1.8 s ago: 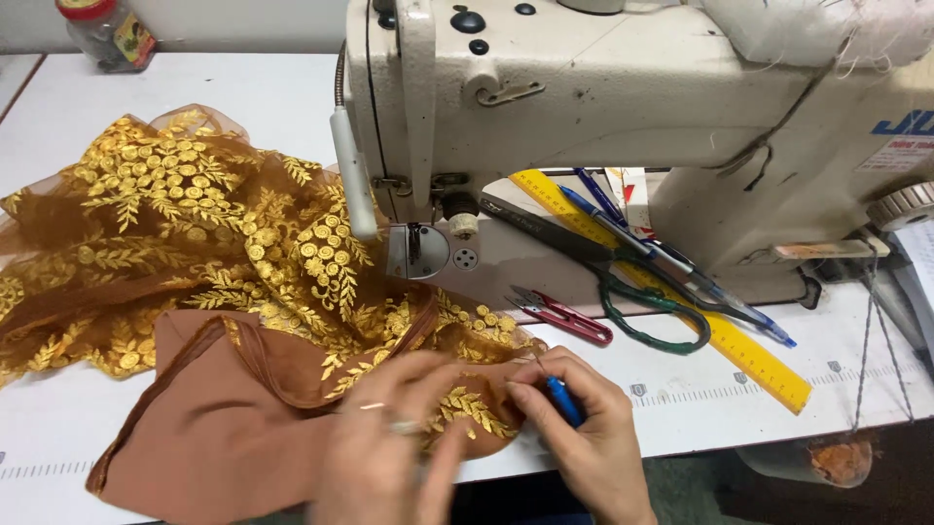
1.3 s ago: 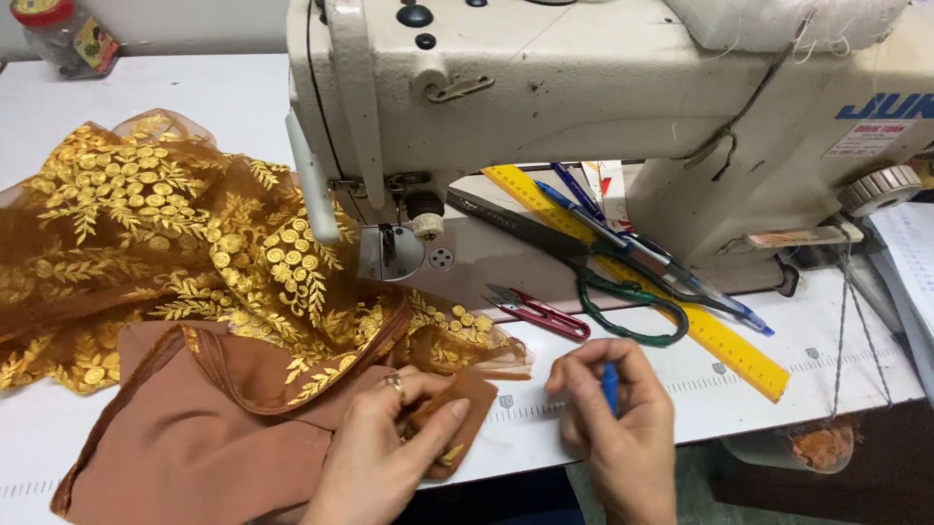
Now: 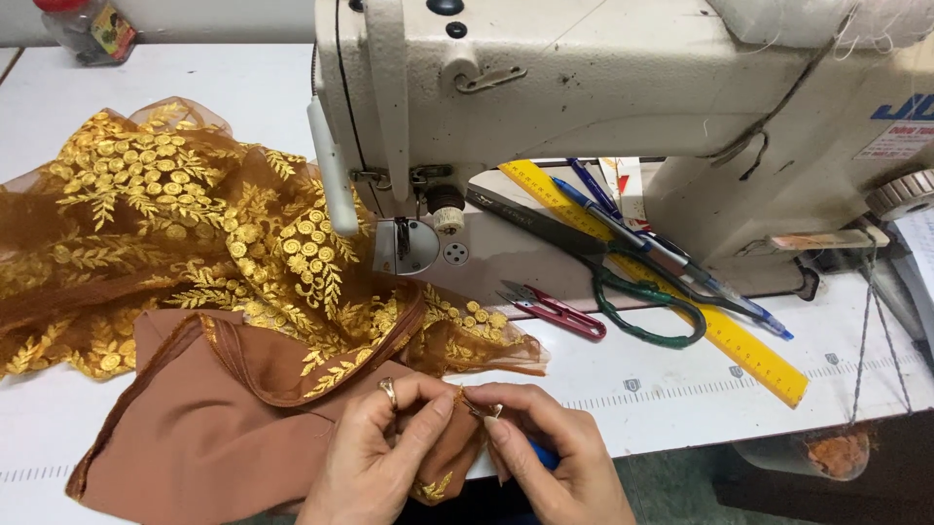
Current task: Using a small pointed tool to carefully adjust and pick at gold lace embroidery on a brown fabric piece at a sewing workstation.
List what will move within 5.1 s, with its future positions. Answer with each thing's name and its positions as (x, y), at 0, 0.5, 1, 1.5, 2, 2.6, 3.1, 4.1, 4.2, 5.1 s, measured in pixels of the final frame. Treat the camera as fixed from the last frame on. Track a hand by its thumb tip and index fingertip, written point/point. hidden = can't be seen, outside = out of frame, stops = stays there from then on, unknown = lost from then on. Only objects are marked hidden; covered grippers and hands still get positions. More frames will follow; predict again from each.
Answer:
blue-handled seam ripper: (536, 449) (534, 448) (531, 449) (529, 448) (527, 447) (528, 428) (529, 414) (569, 411) (559, 428) (548, 441)
left hand: (448, 400)/(456, 414) (448, 398)/(460, 417) (453, 400)/(460, 413) (454, 399)/(460, 419) (457, 400)/(465, 419) (465, 417)/(463, 429) (477, 424)/(477, 420) (432, 420)/(444, 413) (455, 437)/(443, 419) (416, 412)/(429, 407)
right hand: (492, 424)/(467, 398) (489, 425)/(466, 397) (484, 426)/(464, 400) (486, 423)/(465, 401) (485, 424)/(470, 401) (503, 414)/(474, 398) (499, 409)/(498, 399) (510, 428)/(507, 409) (507, 429)/(543, 454) (495, 456)/(491, 455)

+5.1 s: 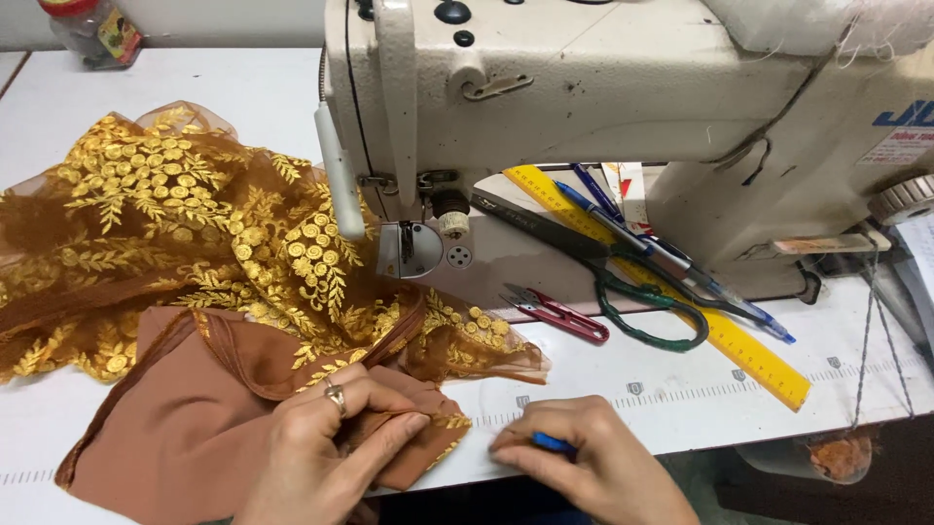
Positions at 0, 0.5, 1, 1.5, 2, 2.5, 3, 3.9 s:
blue-handled seam ripper: (549, 442) (639, 372) (569, 409) (533, 412) (555, 402) (569, 434) (560, 430) (543, 423)
left hand: (418, 413)/(430, 408) (415, 429)/(425, 427) (445, 441)/(455, 434) (425, 441)/(424, 435) (380, 426)/(385, 425) (443, 450)/(439, 439) (422, 438)/(423, 434) (455, 466)/(466, 437)
right hand: (495, 457)/(492, 456) (614, 365)/(600, 400) (541, 407)/(530, 444) (497, 402)/(468, 391) (516, 390)/(538, 415) (598, 378)/(559, 423) (460, 407)/(489, 432) (556, 377)/(526, 425)

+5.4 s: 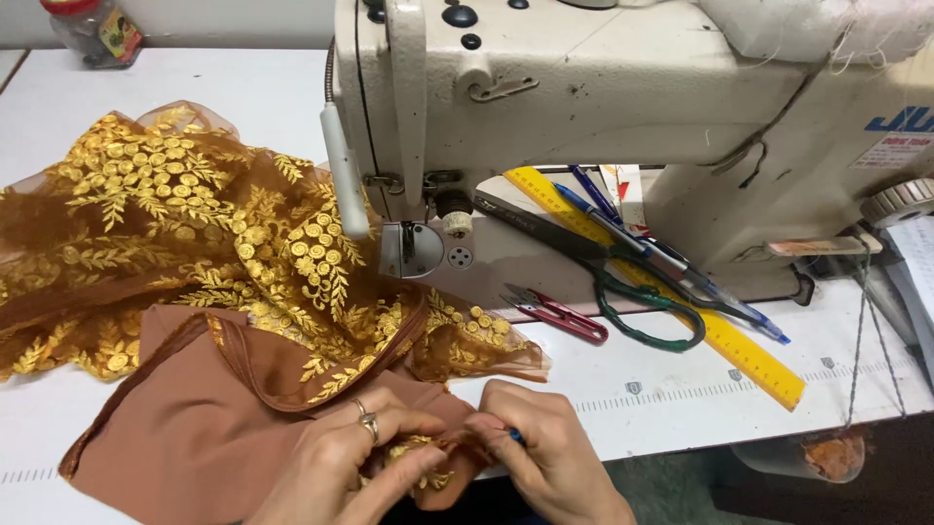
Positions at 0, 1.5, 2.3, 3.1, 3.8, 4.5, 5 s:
blue-handled seam ripper: (515, 435) (527, 446) (596, 409) (544, 400) (525, 430) (505, 462) (505, 476)
left hand: (438, 451)/(442, 426) (419, 435)/(428, 411) (305, 398)/(317, 400) (419, 436)/(429, 419) (421, 424)/(433, 412) (422, 425)/(439, 410) (428, 420)/(442, 404)
right hand: (475, 416)/(503, 443) (451, 433)/(506, 452) (536, 391)/(583, 419) (480, 387)/(514, 406) (521, 408)/(487, 461) (466, 429)/(475, 441) (445, 448)/(483, 466)

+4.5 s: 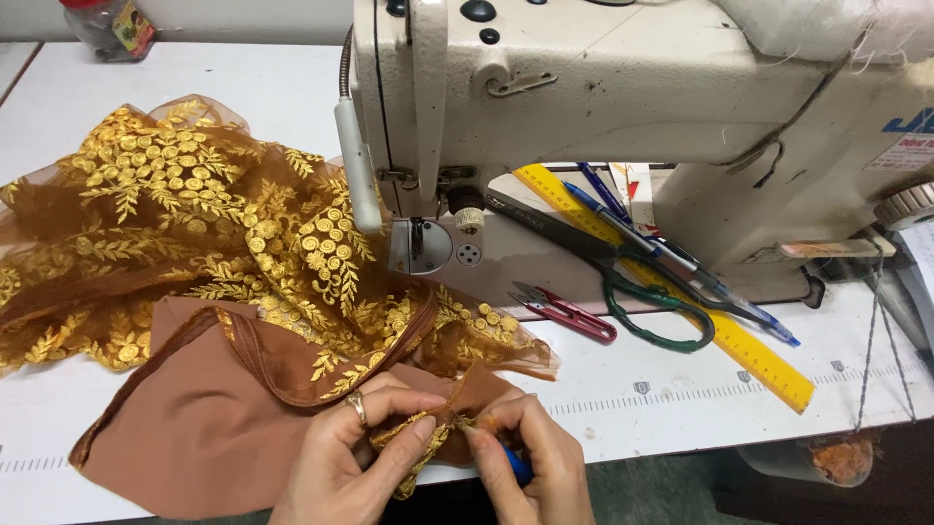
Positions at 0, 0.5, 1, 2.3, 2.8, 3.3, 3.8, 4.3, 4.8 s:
blue-handled seam ripper: (512, 462) (511, 477) (493, 483) (520, 465) (522, 472) (528, 459) (533, 449) (531, 435) hidden
left hand: (429, 425)/(446, 409) (435, 420)/(449, 403) (472, 460)/(460, 453) (497, 475)/(478, 469) (483, 464)/(482, 462) (439, 432)/(445, 380) (425, 459)/(409, 428) (424, 454)/(431, 430) (426, 430)/(444, 422)
right hand: (473, 429)/(482, 441) (452, 447)/(489, 467) (435, 498)/(468, 476) (524, 398)/(492, 467) (524, 404)/(492, 467) (588, 395)/(533, 413) (496, 427)/(489, 418) (485, 421)/(482, 420) (505, 426)/(478, 405)

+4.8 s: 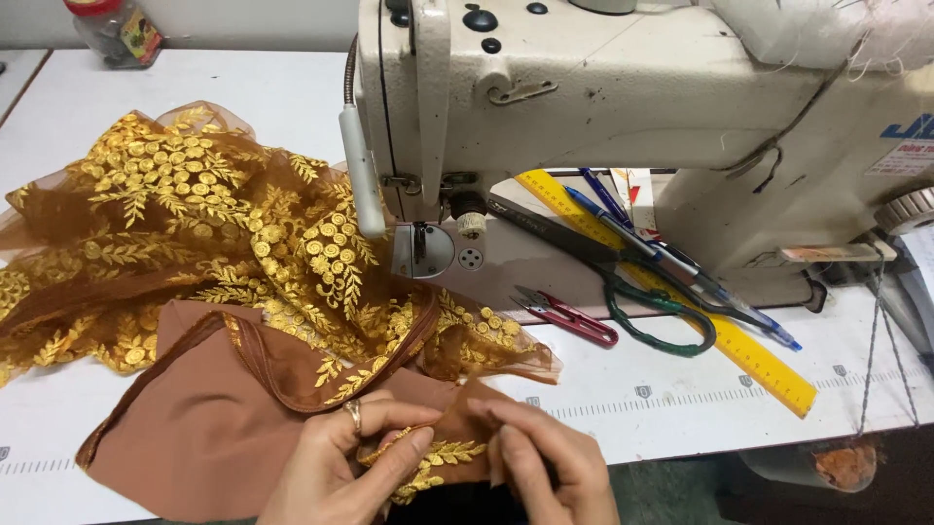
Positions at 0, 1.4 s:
right hand: (507, 428)/(480, 407) (472, 453)/(462, 415)

